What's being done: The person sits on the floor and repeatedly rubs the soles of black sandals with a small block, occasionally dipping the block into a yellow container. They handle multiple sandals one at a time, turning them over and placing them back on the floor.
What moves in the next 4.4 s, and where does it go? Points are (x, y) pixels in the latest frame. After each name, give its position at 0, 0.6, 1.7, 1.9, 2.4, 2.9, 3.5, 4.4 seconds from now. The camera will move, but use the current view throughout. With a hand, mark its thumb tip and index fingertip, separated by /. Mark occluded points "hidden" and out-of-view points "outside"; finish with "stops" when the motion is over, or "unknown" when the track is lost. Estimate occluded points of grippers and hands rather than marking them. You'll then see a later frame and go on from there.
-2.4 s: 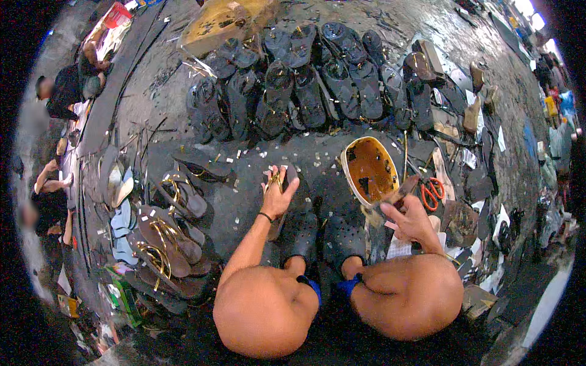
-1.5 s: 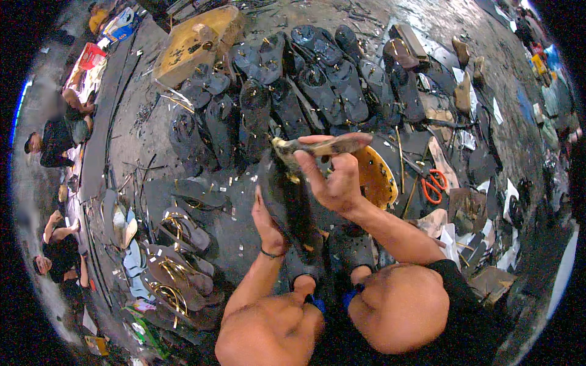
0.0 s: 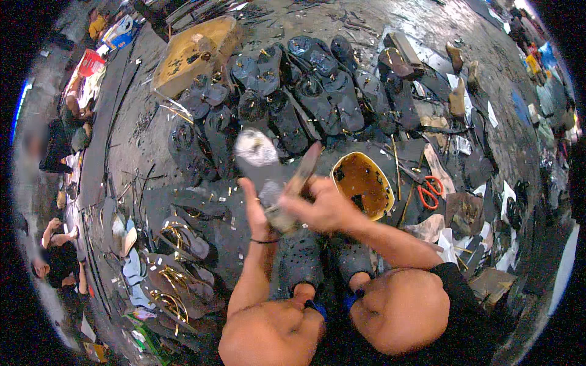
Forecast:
wooden-handled glue brush: (297, 186) (372, 109) (312, 171) (308, 168) (310, 161) (307, 161) (357, 162) (403, 234)
black sandal with gold straps: (264, 178) (344, 88) (328, 101) stops
black sandal with gold straps: (200, 204) (200, 203) (295, 215) (290, 220) (295, 217) (293, 219) (282, 250) (266, 213)
left hand: (237, 183)/(271, 174) (197, 204)/(189, 209) (266, 190)/(282, 179) (258, 197)/(275, 185) (257, 197)/(282, 188) (252, 197)/(275, 185) (252, 229)/(285, 223) (242, 208)/(270, 201)
right hand: (287, 198)/(290, 195) (359, 112)/(360, 117) (302, 184)/(303, 169) (293, 188)/(296, 177) (294, 179)/(297, 172) (292, 181)/(295, 170) (340, 176)/(343, 171) (401, 228)/(403, 222)

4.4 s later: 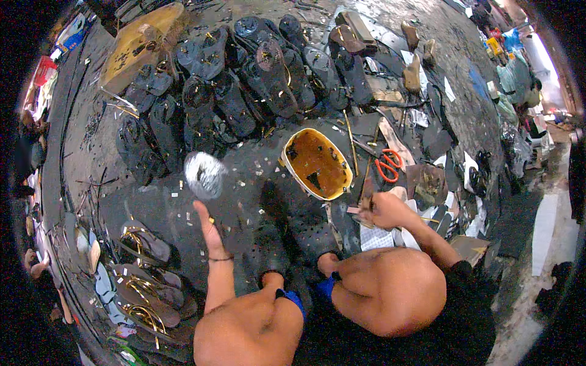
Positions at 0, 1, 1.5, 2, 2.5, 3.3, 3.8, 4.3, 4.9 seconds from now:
wooden-handled glue brush: (368, 210) (276, 149) (235, 197) (325, 132) (368, 104) (310, 152) (273, 142) (296, 126) (233, 200)
black sandal with gold straps: (220, 201) (208, 162) (208, 153) (284, 88) (324, 79) stops
black sandal with gold straps: (146, 242) (146, 242) (146, 242) (146, 242) (135, 236) (255, 189) (243, 186) (248, 238) (211, 155)
left hand: (195, 200)/(224, 188) (178, 166)/(212, 151) (186, 160)/(215, 153) (187, 179)/(180, 172) (143, 241)/(134, 235) (238, 177)/(250, 168) (220, 182)/(241, 172) (220, 231)/(254, 228) (194, 163)/(228, 154)
right hand: (364, 205)/(366, 199) (265, 159)/(269, 154) (235, 194)/(231, 182) (311, 132)/(310, 132) (351, 104)/(352, 112) (288, 169)/(291, 154) (252, 160)/(251, 148) (279, 134)/(270, 128) (231, 191)/(232, 177)

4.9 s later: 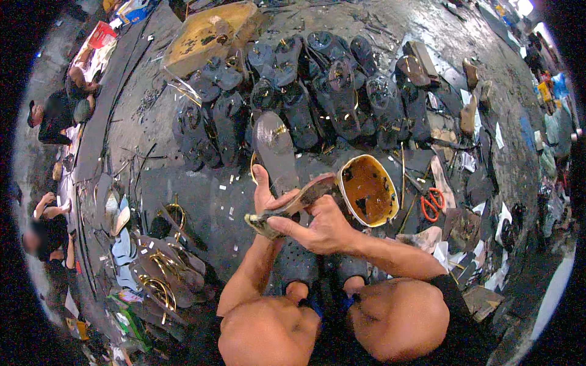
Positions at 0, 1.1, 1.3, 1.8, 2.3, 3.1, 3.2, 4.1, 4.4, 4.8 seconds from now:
wooden-handled glue brush: (288, 207) (331, 197) (410, 126) (405, 149) (407, 181) (399, 208) (405, 224) (328, 153) (335, 156) (325, 167)
black sandal with gold straps: (276, 160) (289, 144) (394, 93) (388, 105) stops
black sandal with gold straps: (176, 225) (176, 225) (176, 225) (176, 225) (173, 227) (273, 212) (277, 209) (304, 208) (297, 192) (268, 228)
left hand: (254, 163)/(287, 161) (264, 173)/(282, 169) (258, 205)/(253, 192) (271, 261)/(267, 259) (194, 217)/(173, 215) (284, 238)/(272, 228) (288, 232)/(275, 219) (271, 186)/(287, 180) (267, 183)/(279, 175) (242, 225)/(280, 224)
right hand: (289, 198)/(292, 185) (321, 193)/(320, 192) (399, 119)/(397, 125) (416, 133)/(405, 129) (407, 169)/(397, 167) (392, 214)/(405, 213) (397, 231)/(409, 229) (307, 180)/(310, 168) (316, 159)/(318, 154) (317, 168)/(315, 162)

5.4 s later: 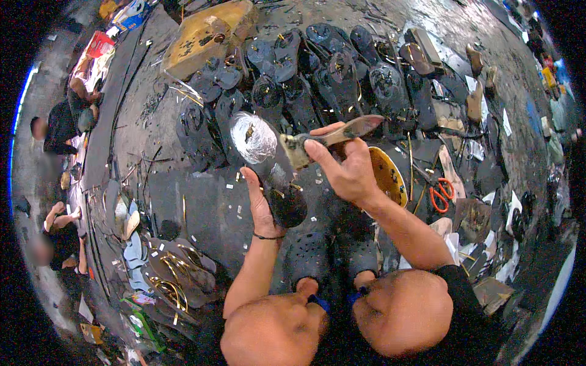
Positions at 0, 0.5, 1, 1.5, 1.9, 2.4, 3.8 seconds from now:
wooden-handled glue brush: (328, 140) (300, 158) (343, 168) (396, 163) (428, 162) (408, 189) (310, 167)
black sandal with gold straps: (267, 169) (283, 177) (228, 153) (181, 132) (195, 137) stops
black sandal with gold straps: (194, 257) (194, 257) (194, 257) (194, 257) (194, 257) (236, 214) (283, 204)
left hand: (240, 168)/(284, 164) (269, 179)/(291, 176) (218, 158)/(231, 148) (180, 129)/(187, 122) (227, 263)/(214, 258) (223, 274)/(209, 260) (249, 183)/(271, 169)
right hand: (284, 192)/(287, 182) (283, 179)/(285, 168) (331, 175)/(333, 170) (390, 163)/(390, 160) (405, 173)/(412, 166) (406, 190)/(413, 184) (298, 183)/(300, 169)

